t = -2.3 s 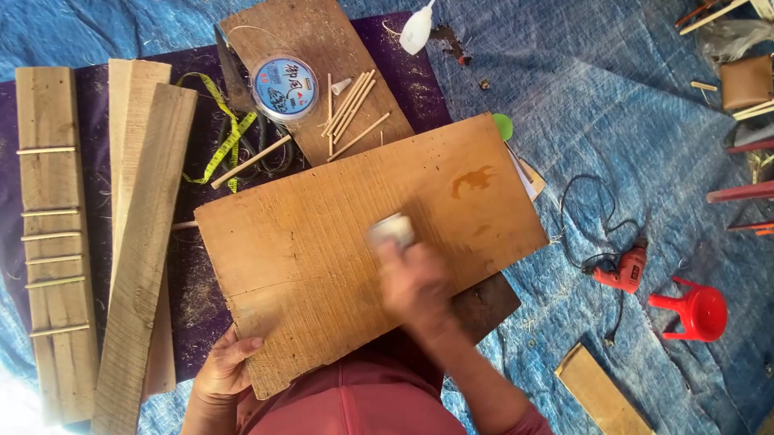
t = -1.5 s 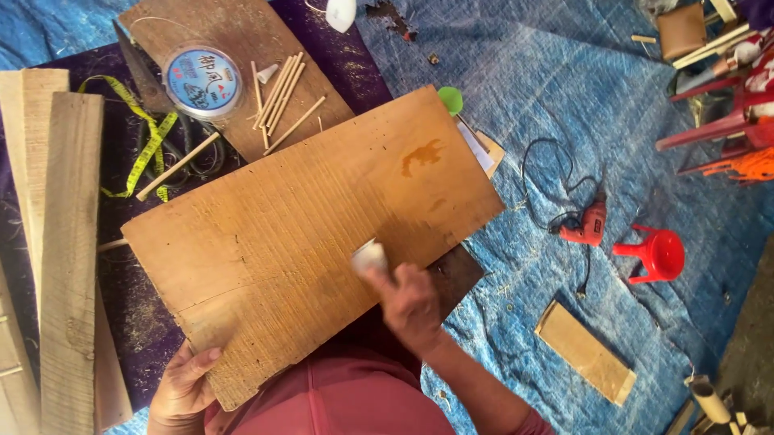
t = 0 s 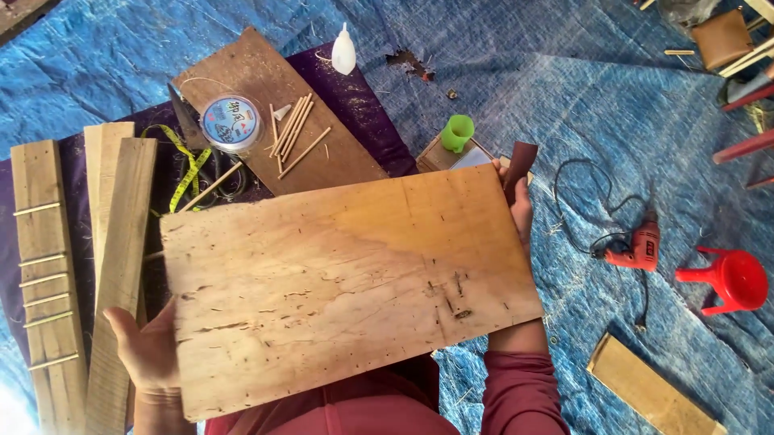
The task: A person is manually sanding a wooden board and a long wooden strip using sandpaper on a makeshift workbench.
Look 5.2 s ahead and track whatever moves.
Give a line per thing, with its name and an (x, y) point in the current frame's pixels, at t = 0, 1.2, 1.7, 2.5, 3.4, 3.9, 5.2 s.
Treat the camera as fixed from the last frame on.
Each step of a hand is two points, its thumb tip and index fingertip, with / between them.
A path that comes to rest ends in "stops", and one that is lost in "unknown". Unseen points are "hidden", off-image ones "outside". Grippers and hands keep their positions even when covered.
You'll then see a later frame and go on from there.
wide wooden board: (351, 288) (324, 276) (336, 280) (331, 287) (350, 278) (353, 278) (317, 276)
folded piece of sandpaper: (520, 167) (400, 165) (332, 196) (397, 191) (412, 179) (163, 278) (485, 237)
left hand: (125, 307)/(178, 280) (205, 321)/(196, 299) (207, 332)/(194, 316) (209, 331)/(194, 320) (219, 328)/(216, 294) (223, 339)/(212, 293) (213, 338)/(201, 305)
right hand: (536, 178)/(524, 177) (398, 178)/(394, 161) (344, 209)/(322, 195) (384, 228)/(383, 200) (411, 204)/(408, 181) (201, 304)/(148, 286) (482, 264)/(481, 237)

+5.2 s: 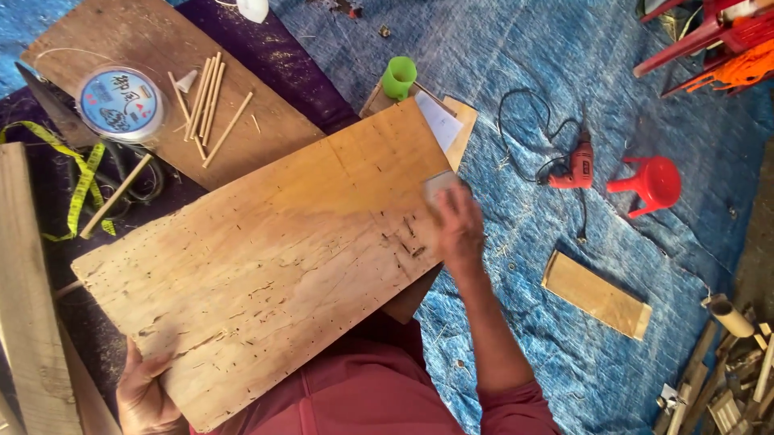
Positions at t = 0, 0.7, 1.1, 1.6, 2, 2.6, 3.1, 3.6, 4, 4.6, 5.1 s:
wide wooden board: (272, 263) (268, 262) (266, 253) (282, 254) (308, 257) (311, 263) (319, 258) (319, 258) (319, 258) (319, 258) (315, 249)
folded piece of sandpaper: (443, 190) (414, 247) (465, 219) (394, 273) (260, 330) (252, 280) (256, 277) (262, 277) (259, 277) (312, 186) (100, 253)
round spool of fishing line with blue label: (120, 103) (120, 103) (120, 103) (120, 103) (120, 103) (120, 103) (120, 103) (121, 92) (121, 75) (98, 84) (98, 84)
left hand: (167, 356)/(142, 324) (156, 362)/(128, 345) (162, 356)/(136, 331) (168, 361)/(155, 311) (175, 356)/(155, 322) (159, 352)/(153, 345) (151, 159)/(121, 65) (149, 120)/(122, 47) (166, 104)/(122, 24) outside (215, 417)/(225, 395)
right hand: (443, 217)/(439, 190) (436, 275)/(416, 248) (472, 239)/(463, 217) (426, 301)/(397, 279) (307, 334)/(268, 337) (287, 285)/(254, 284) (294, 284)/(261, 279) (297, 285)/(268, 276) (291, 285)/(266, 279) (332, 214)/(311, 190) (134, 266)/(80, 274)

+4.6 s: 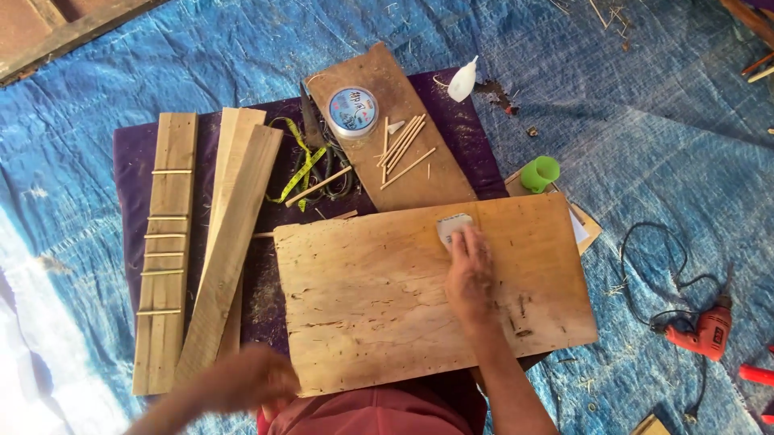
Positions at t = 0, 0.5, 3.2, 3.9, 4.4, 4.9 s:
wide wooden board: (433, 294) (432, 283) (413, 288) (418, 287) (416, 289) (427, 282)
folded piece of sandpaper: (455, 231) (298, 217) (403, 308) (394, 232) (510, 192) (334, 245)
left hand: (295, 387)/(298, 395) (302, 385)/(314, 371) (313, 364)/(318, 345) (315, 368)/(311, 358) (312, 370)/(324, 368) (321, 366)/(340, 363)
right hand: (461, 260)/(454, 234) (309, 236)/(282, 226) (406, 294)/(410, 283) (389, 229)/(402, 216) (514, 197)/(518, 187) (329, 231)/(336, 238)

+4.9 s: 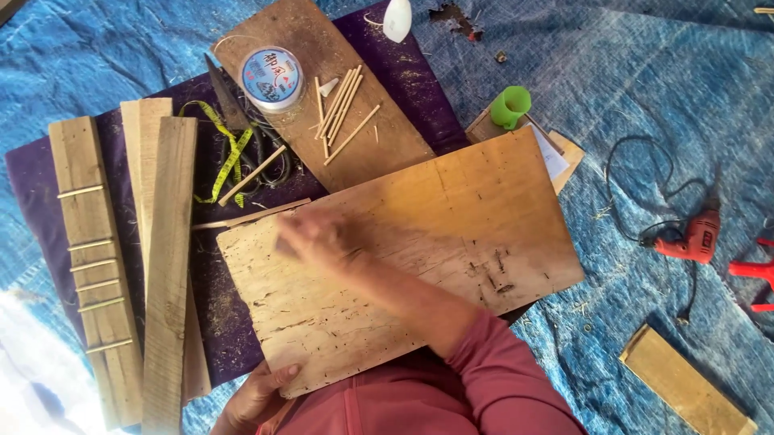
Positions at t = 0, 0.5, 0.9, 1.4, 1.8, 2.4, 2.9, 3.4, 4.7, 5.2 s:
wide wooden board: (399, 257) (400, 260) (397, 255) (403, 258) (403, 259) (404, 260) (398, 261) (394, 262) (384, 257) (382, 253)
folded piece of sandpaper: (288, 239) (385, 190) (340, 238) (353, 241) (317, 267) (255, 245) (346, 240) (302, 329) (467, 276) (436, 296)
right hand: (279, 225)/(289, 231) (392, 191)/(386, 183) (343, 223)/(344, 241) (368, 224)/(362, 218) (316, 294)/(318, 267) (265, 243)/(268, 244) (355, 251)/(346, 252) (323, 320)/(311, 315) (481, 269)/(474, 268) (458, 277)/(459, 279)

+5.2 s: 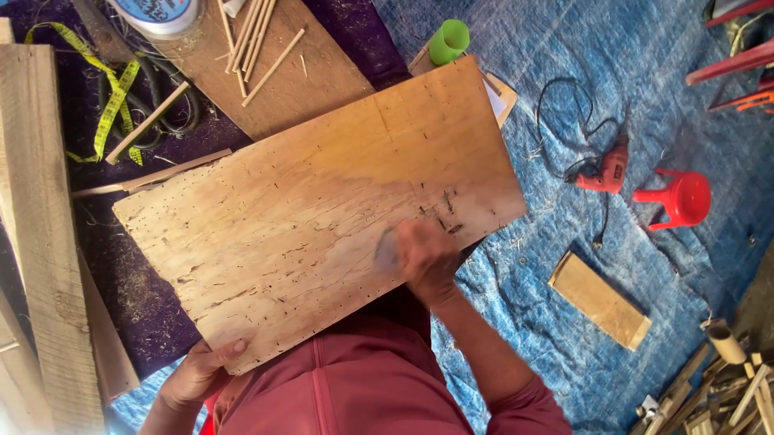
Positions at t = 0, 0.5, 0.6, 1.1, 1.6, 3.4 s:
wide wooden board: (327, 211) (336, 214) (346, 217) (351, 211) (339, 215) (342, 221)
folded piece of sandpaper: (389, 250) (454, 208) (401, 240) (192, 411) (390, 207) (281, 218)
left hand: (245, 343)/(260, 326) (250, 343)/(266, 324) (249, 343)/(272, 324) (195, 309)/(231, 334) (201, 321)/(251, 303) (225, 372)/(244, 327)
right hand: (411, 228)/(411, 230) (477, 188)/(475, 197) (423, 217)/(424, 225) (191, 355)/(196, 376) (402, 184)/(395, 170) (352, 180)/(340, 156)

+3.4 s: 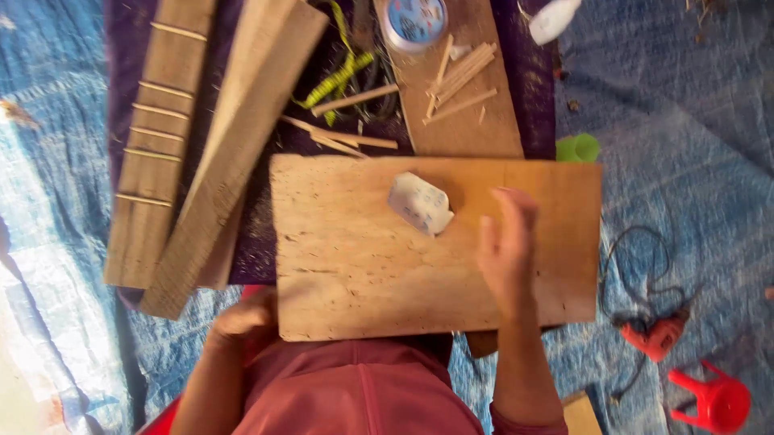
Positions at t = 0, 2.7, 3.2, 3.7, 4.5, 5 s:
wide wooden board: (435, 247) (442, 269) (438, 260) (434, 258) (428, 255) (428, 251)
folded piece of sandpaper: (421, 203) (421, 203) (421, 203) (388, 212) (367, 287) (377, 278)
left hand: (284, 318)/(309, 289) (265, 300)/(276, 277) (303, 326)/(310, 337) (301, 320)/(312, 306) (296, 316)/(307, 301) (296, 317)/(304, 307)
right hand: (485, 219)/(488, 196) (603, 282)/(590, 259) (540, 278)/(534, 257) (378, 229)/(373, 225) (372, 302)/(362, 285) (374, 299)/(375, 268)

